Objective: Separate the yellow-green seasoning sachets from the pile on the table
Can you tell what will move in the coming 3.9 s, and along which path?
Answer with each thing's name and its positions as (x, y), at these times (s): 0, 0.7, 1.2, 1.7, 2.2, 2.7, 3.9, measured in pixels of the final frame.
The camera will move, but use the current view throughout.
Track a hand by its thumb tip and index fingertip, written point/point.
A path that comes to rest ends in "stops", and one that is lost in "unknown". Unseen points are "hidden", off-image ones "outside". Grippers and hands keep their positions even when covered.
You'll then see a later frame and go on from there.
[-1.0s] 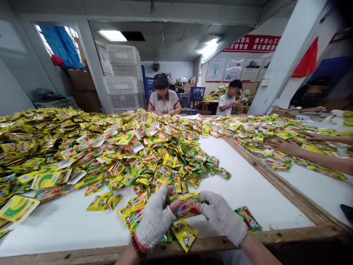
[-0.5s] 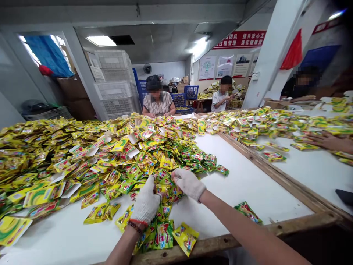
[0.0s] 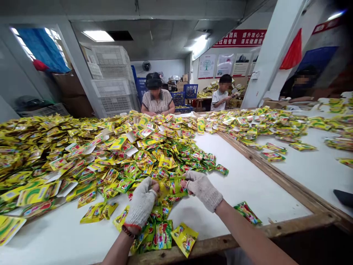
green seasoning sachet bunch: (177, 185) (175, 201) (166, 210) (181, 202) (194, 195) (193, 196) (243, 216)
green and red seasoning sachet: hidden hidden (66, 203) (172, 189) (176, 200) (181, 201) (180, 207)
left hand: (159, 185)/(158, 188) (119, 199)/(117, 189) (54, 205)/(57, 200) (178, 188)/(165, 174) (174, 207)/(171, 186) (174, 208)/(175, 189) (180, 210)/(179, 189)
right hand: (181, 181)/(181, 182) (173, 200)/(170, 192) (168, 211)/(164, 201) (180, 208)/(172, 199) (194, 191)/(191, 184) (193, 193)/(189, 187) (182, 210)/(186, 215)

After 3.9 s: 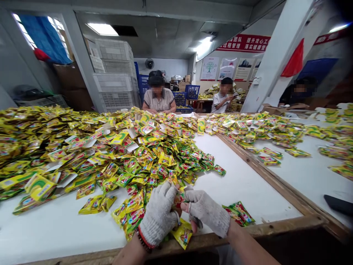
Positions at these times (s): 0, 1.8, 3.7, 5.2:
yellow-green seasoning sachet: hidden (171, 184) (171, 188) (189, 193)
green and red seasoning sachet: hidden hidden (134, 216) (175, 200)
right hand: (181, 205)/(184, 211) (171, 185)/(177, 186) (174, 188)/(172, 186) (190, 190)/(184, 188)

